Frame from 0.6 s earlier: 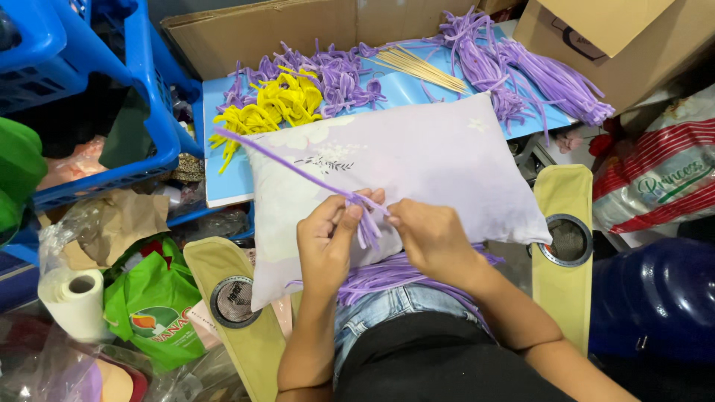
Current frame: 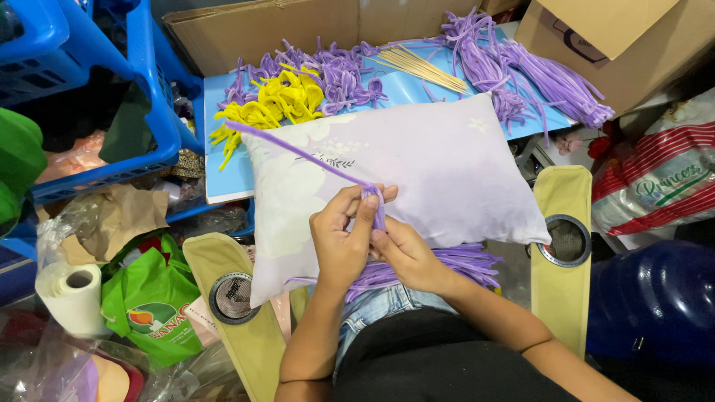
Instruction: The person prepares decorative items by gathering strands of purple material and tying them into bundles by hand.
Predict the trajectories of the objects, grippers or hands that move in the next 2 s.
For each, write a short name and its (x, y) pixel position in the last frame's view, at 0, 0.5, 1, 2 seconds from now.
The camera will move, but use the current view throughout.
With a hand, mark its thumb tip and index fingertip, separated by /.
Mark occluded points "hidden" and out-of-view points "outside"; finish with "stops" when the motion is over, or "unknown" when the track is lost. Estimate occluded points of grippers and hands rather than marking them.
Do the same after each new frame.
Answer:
looped purple pipe cleaner bundle: (373, 203) (365, 207) (370, 211) (385, 212)
left hand: (377, 196)/(386, 186) (374, 207)/(412, 218) (369, 214)/(387, 217) (393, 208)/(395, 238)
right hand: (373, 231)/(364, 248) (375, 236)/(375, 258) (381, 235)/(379, 259) (392, 230)/(395, 243)

